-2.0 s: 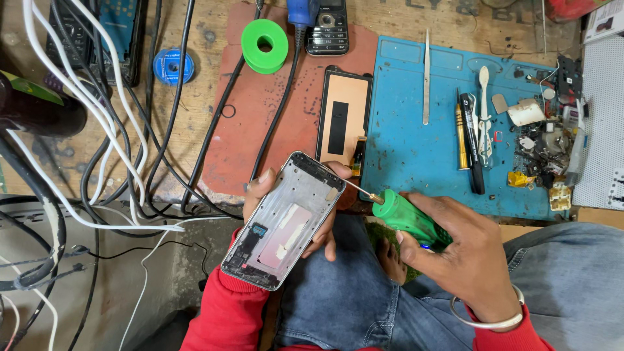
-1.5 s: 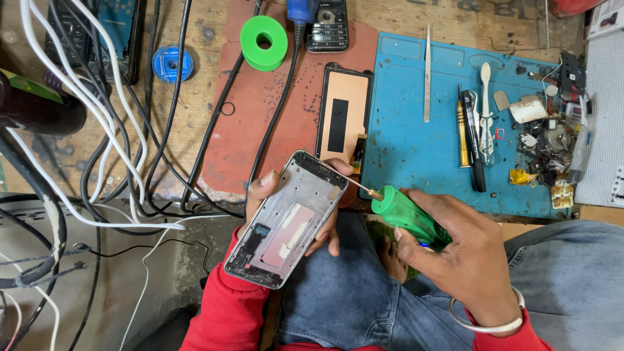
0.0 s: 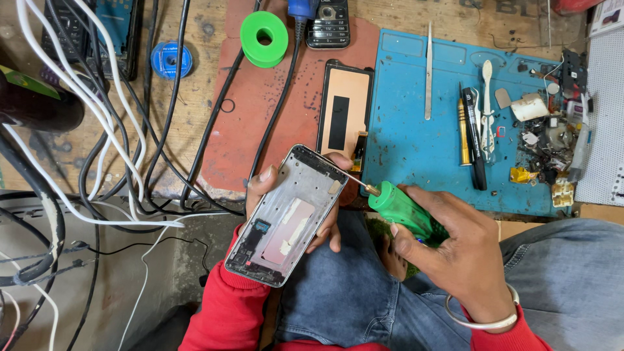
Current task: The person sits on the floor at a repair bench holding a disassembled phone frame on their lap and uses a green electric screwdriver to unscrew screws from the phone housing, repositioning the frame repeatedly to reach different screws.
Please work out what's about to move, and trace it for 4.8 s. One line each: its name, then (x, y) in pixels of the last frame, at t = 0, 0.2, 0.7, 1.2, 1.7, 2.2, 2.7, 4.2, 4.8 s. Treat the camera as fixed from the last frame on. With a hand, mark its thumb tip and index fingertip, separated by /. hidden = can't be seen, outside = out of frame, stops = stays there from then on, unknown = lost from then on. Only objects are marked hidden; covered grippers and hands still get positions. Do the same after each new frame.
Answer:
left hand: (266, 163)/(349, 163) (263, 163)/(348, 163) (263, 163)/(349, 165) (268, 171)/(353, 165) (268, 168)/(352, 172) (263, 165)/(348, 165) (254, 161)/(345, 157) (264, 172)/(347, 171) (246, 158)/(342, 157)
right hand: (393, 230)/(409, 190) (394, 230)/(410, 190) (393, 230)/(409, 191) (393, 229)/(405, 190) (391, 231)/(404, 191) (396, 231)/(409, 190) (404, 230)/(416, 192) (400, 232)/(412, 194) (403, 240)/(414, 199)

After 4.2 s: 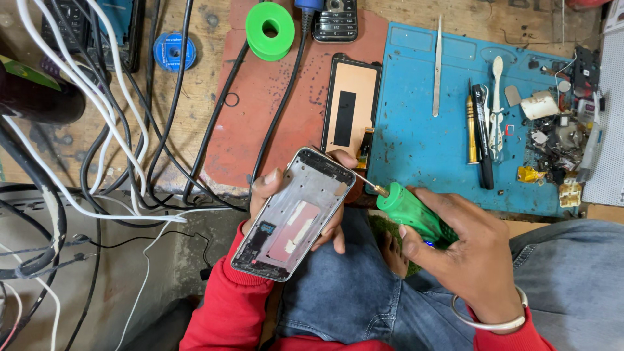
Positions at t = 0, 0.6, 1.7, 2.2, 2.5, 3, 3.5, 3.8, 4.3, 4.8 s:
silver phone frame: (293, 214) (282, 208) (311, 200) (280, 197) (295, 202) (297, 202) (297, 204) (297, 207) (300, 207) (302, 207)
green electric screwdriver: (410, 212) (413, 218) (456, 196) (429, 186) (425, 192) (432, 189) (437, 187) (437, 188) (435, 188) (430, 189)
left hand: (268, 168)/(351, 168) (250, 153)/(347, 154) (274, 145)/(325, 121) (232, 145)/(287, 118) (254, 150)/(310, 125) (258, 149)/(315, 124) (262, 150)/(319, 129) (266, 154)/(323, 135) (270, 155)/(329, 137) (276, 155)/(332, 140)
right hand: (404, 230)/(417, 192) (407, 238)/(418, 197) (454, 215)/(462, 174) (422, 210)/(435, 166) (418, 211)/(429, 169) (425, 209)/(437, 166) (427, 209)/(443, 166) (429, 208)/(442, 165) (430, 207)/(441, 165) (422, 209)/(435, 165)

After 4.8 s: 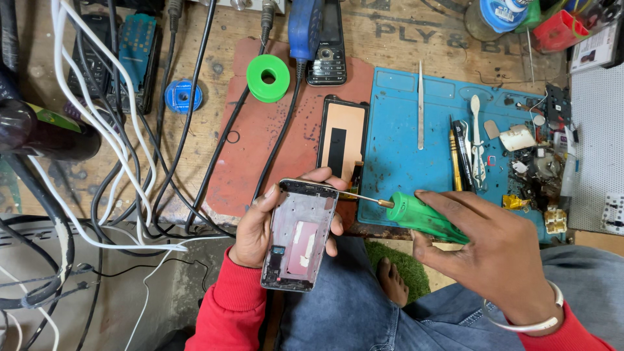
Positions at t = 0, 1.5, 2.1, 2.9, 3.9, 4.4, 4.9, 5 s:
green electric screwdriver: (420, 216) (417, 219) (424, 219) (446, 212) (427, 219) stops
left hand: (274, 186)/(327, 170) (270, 180)/(324, 160) (256, 173)/(319, 159) (255, 176)/(314, 152) (251, 174)/(313, 153) (255, 175)/(317, 156) stops
right hand: (414, 235)/(423, 193) (410, 243)/(416, 195) (418, 241)/(426, 198) (441, 230)/(451, 190) (422, 241)/(432, 198) stops

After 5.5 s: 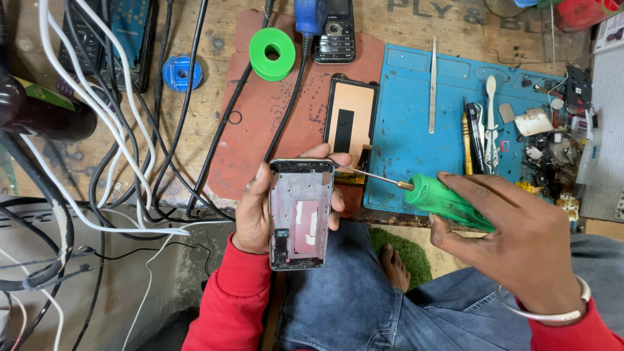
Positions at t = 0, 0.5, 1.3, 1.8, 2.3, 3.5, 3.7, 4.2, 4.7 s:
silver phone frame: (300, 214) (301, 218) (300, 210) (300, 212) (294, 200) (294, 196) stops
green electric screwdriver: (443, 199) (442, 198) (432, 205) (431, 206) (431, 206) (408, 214) stops
left hand: (261, 163)/(326, 145) (264, 166)/(330, 148) (254, 159)/(318, 136) (260, 161)/(323, 140) (237, 160)/(307, 130) (229, 165)/(300, 131) (228, 166)/(300, 131) (230, 172)/(298, 133) (230, 174)/(295, 137)
right hand: (435, 218)/(449, 177) (434, 216)/(448, 175) (423, 224)/(437, 184) (422, 226)/(436, 185) (423, 227)/(435, 186) (402, 235)/(411, 195) (401, 234)/(412, 193) (400, 235)/(411, 195) (396, 235)/(406, 196)

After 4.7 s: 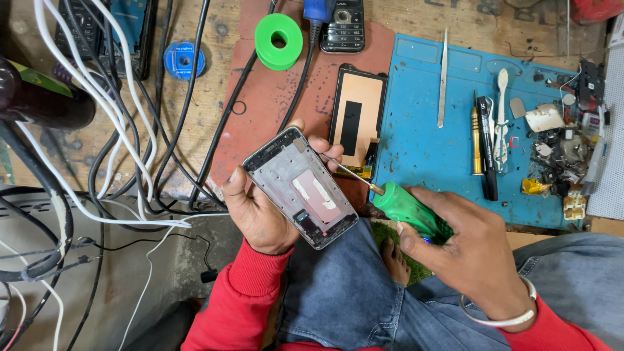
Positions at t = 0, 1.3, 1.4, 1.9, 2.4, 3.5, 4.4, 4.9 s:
green electric screwdriver: (408, 210) (380, 216) (379, 217) (379, 216) (381, 215) (395, 222) (394, 227) (394, 229)
left hand: (232, 166)/(299, 129) (232, 172)/(293, 126) (232, 171)/(294, 125) (233, 171)/(300, 132) (237, 171)/(303, 129) (227, 169)/(286, 121) (226, 169)/(282, 121) (224, 170)/(281, 121)
right hand: (400, 231)/(411, 191) (376, 233)/(389, 199) (377, 235)/(389, 200) (378, 234)/(389, 201) (379, 232)/(391, 200) (395, 242)/(404, 208) (394, 245)/(404, 212) (395, 248)/(405, 214)

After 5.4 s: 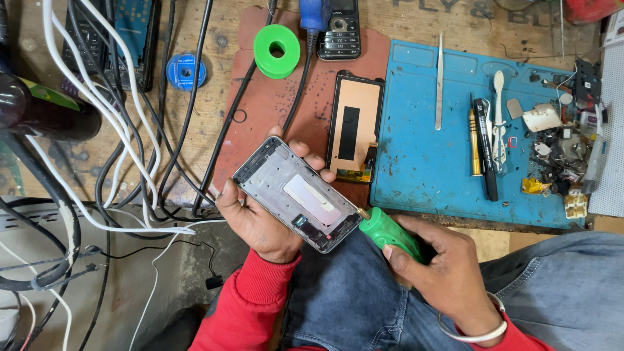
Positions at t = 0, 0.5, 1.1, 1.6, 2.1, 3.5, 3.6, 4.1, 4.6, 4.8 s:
green electric screwdriver: (388, 233) (379, 237) (376, 238) (377, 236) (390, 234) stops
left hand: (224, 179)/(277, 127) (217, 185)/(271, 134) (214, 188)/(266, 131) (213, 186)/(267, 134) (216, 176)/(270, 128) (222, 177)/(277, 129) stops
right hand: (391, 252)/(397, 224) (381, 255)/(386, 226) (379, 255)/(380, 228) (379, 252)/(381, 227) (392, 251)/(392, 223) (390, 250)/(393, 222) (393, 252)/(398, 224) (389, 251)/(392, 223) (389, 252)/(392, 224) (389, 251)/(397, 221)

